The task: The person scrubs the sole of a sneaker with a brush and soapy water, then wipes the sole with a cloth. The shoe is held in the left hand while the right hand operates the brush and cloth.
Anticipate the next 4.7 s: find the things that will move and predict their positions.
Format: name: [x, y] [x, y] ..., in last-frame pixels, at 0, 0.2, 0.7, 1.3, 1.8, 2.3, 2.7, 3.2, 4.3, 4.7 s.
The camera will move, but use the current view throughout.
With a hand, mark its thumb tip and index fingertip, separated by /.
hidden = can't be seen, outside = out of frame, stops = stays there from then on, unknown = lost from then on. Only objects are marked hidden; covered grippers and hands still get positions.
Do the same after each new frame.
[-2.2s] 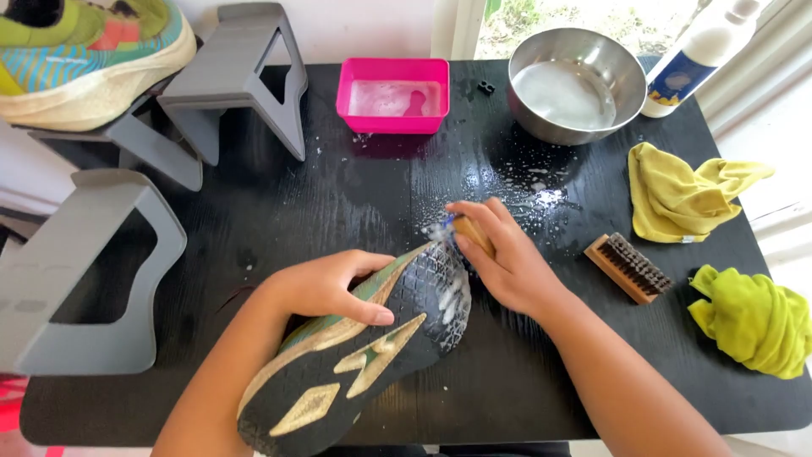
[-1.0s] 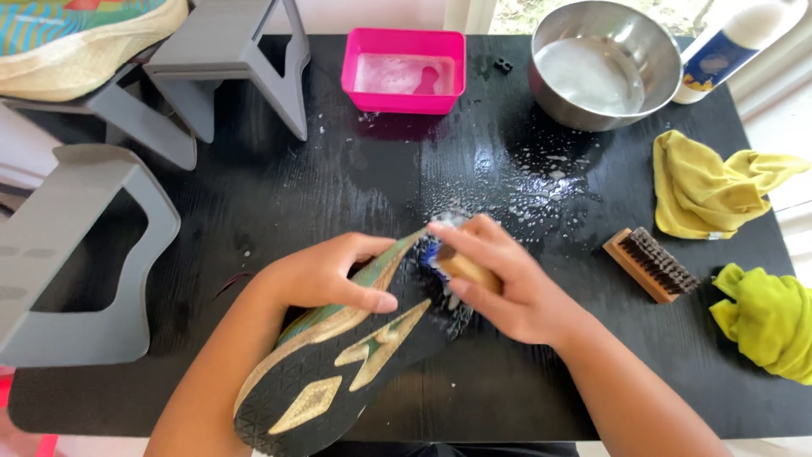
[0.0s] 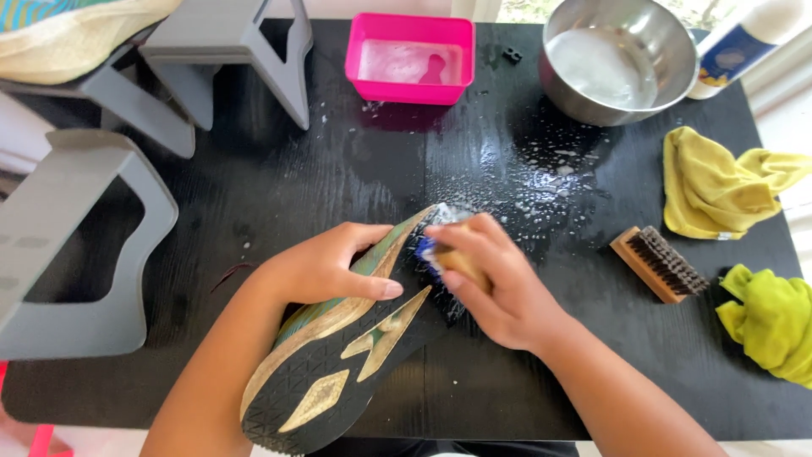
wooden brush with blue bristles: [452, 260] [480, 222] [455, 243] [459, 246] [482, 212] [455, 248] [461, 226] [471, 227] [458, 245] [483, 224]
left hand: [396, 290]/[414, 253] [402, 292]/[419, 254] [398, 293]/[415, 254] [402, 295]/[417, 253] [402, 290]/[419, 246] [400, 296]/[414, 253] [402, 295]/[414, 250] [405, 298]/[416, 246] [408, 301]/[417, 252] [396, 308]/[424, 248]
right hand: [454, 272]/[423, 232] [478, 227]/[461, 189] [452, 250]/[435, 230] [457, 254]/[434, 221] [478, 218]/[464, 176] [450, 259]/[431, 234] [461, 235]/[441, 208] [470, 234]/[451, 207] [459, 249]/[435, 222] [479, 231]/[464, 193]

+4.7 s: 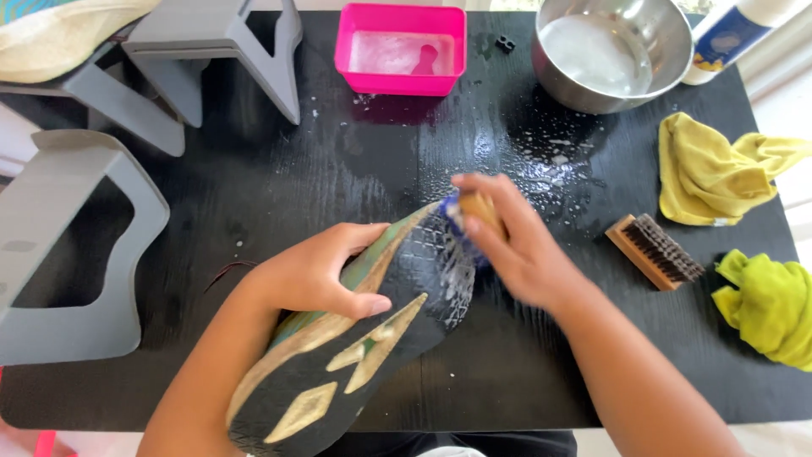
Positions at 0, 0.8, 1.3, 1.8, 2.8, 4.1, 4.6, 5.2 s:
green sneaker with black sole: [353, 335] [367, 346] [364, 332] [365, 332] [367, 332] [364, 334] [365, 332] [353, 320]
wooden brush with blue bristles: [473, 220] [502, 211] [526, 221] [457, 239] [455, 240] [465, 238] [465, 226] [452, 268]
left hand: [387, 306]/[415, 246] [385, 338]/[441, 250] [391, 300]/[430, 251] [407, 290]/[418, 258] [408, 292]/[418, 257] [406, 293]/[412, 259] [409, 289]/[415, 258] [393, 269]/[413, 239]
right hand: [469, 227]/[454, 188] [500, 204]/[479, 168] [535, 241]/[515, 194] [455, 248]/[438, 220] [456, 243]/[436, 215] [464, 246]/[441, 219] [462, 233]/[445, 199] [452, 276]/[425, 255]

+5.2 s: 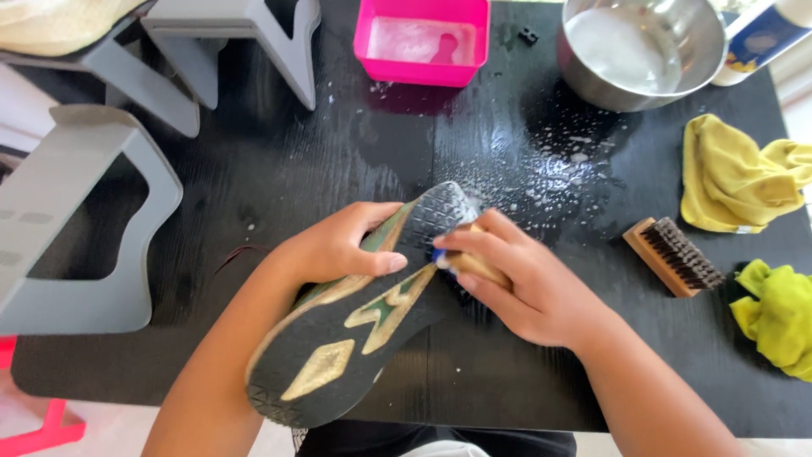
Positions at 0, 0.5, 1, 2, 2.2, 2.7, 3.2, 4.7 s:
green sneaker with black sole: [363, 308] [366, 305] [368, 315] [370, 319] [375, 316] [373, 319] [375, 319] [379, 336]
wooden brush with blue bristles: [467, 261] [490, 214] [461, 247] [459, 240] [484, 198] [487, 211] [486, 204] [508, 212]
left hand: [406, 259]/[426, 230] [403, 259]/[427, 223] [413, 273]/[427, 237] [421, 280]/[429, 237] [419, 277]/[427, 241] [418, 279]/[427, 237] [418, 284]/[430, 243] [427, 305]/[444, 266]
right hand: [466, 270]/[440, 247] [486, 223]/[467, 196] [461, 253]/[439, 228] [458, 241]/[440, 222] [482, 196]/[469, 175] [482, 217]/[463, 189] [481, 215]/[471, 185] [508, 211]/[492, 179]

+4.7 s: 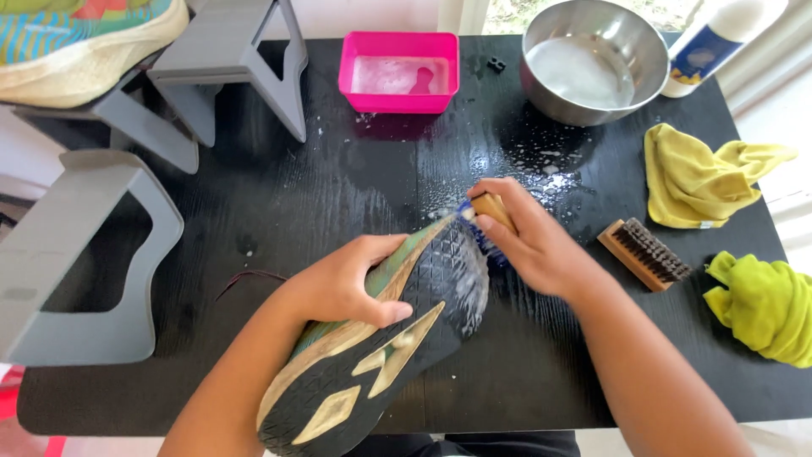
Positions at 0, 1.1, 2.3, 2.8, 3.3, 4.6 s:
wooden brush with blue bristles: [486, 218] [514, 205] [489, 213] [504, 201] [480, 227] [469, 236]
left hand: [415, 308]/[430, 272] [399, 328]/[436, 264] [410, 306]/[421, 274] [399, 306]/[426, 255] [412, 291]/[415, 261] [410, 293]/[417, 261]
right hand: [485, 218]/[469, 190] [508, 212]/[495, 181] [486, 221]/[475, 193] [497, 206]/[486, 178] [481, 234]/[462, 210] [462, 255]/[462, 209]

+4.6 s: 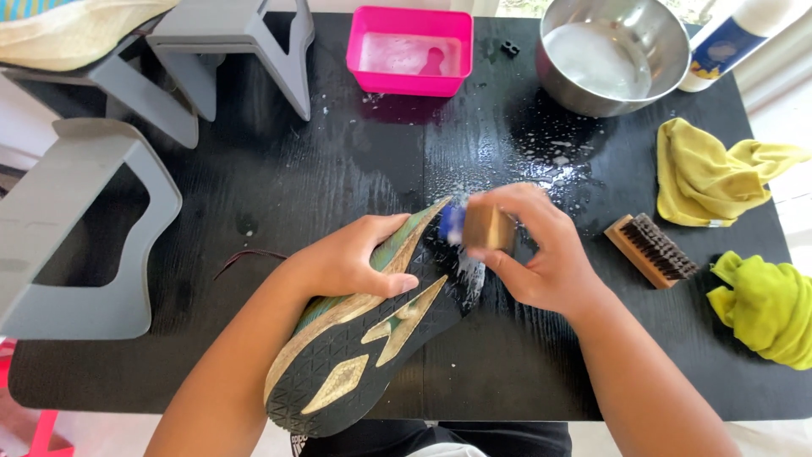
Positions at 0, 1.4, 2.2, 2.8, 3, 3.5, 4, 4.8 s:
green sneaker with black sole: [372, 322] [365, 323] [368, 317] [366, 321] [369, 314] [369, 296] [369, 267] [377, 272]
wooden brush with blue bristles: [478, 227] [466, 246] [464, 231] [470, 234] [483, 209] [475, 189] [472, 180] [481, 177]
left hand: [416, 283]/[423, 251] [417, 279]/[422, 250] [412, 279]/[422, 244] [410, 280]/[425, 241] [411, 276]/[426, 239] [421, 257]/[421, 196] [413, 230]/[425, 195] [416, 227]/[427, 195]
right hand: [470, 247]/[473, 200] [467, 255]/[449, 222] [465, 241]/[451, 221] [473, 234]/[453, 200] [477, 210]/[465, 181] [469, 187]/[450, 160] [470, 180]/[449, 152] [478, 175]/[466, 145]

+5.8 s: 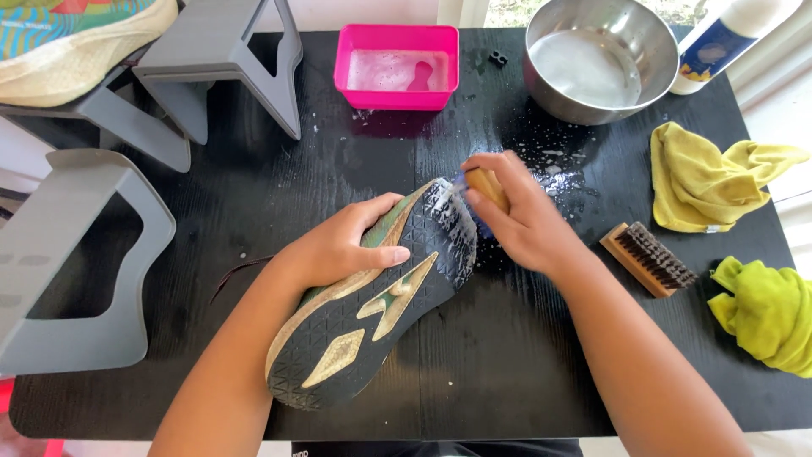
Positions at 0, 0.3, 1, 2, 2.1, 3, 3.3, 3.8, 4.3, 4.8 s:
wooden brush with blue bristles: [481, 190] [478, 188] [479, 190] [470, 192] [465, 206] [474, 183] [475, 182] [455, 213] [468, 185] [463, 207]
right hand: [472, 193]/[462, 165] [472, 189]/[460, 165] [471, 189]/[457, 165] [465, 196]/[454, 169] [463, 202]/[445, 177] [467, 184]/[457, 158] [465, 182]/[458, 158] [454, 211]/[433, 187] [456, 187]/[452, 160] [458, 209]/[444, 188]

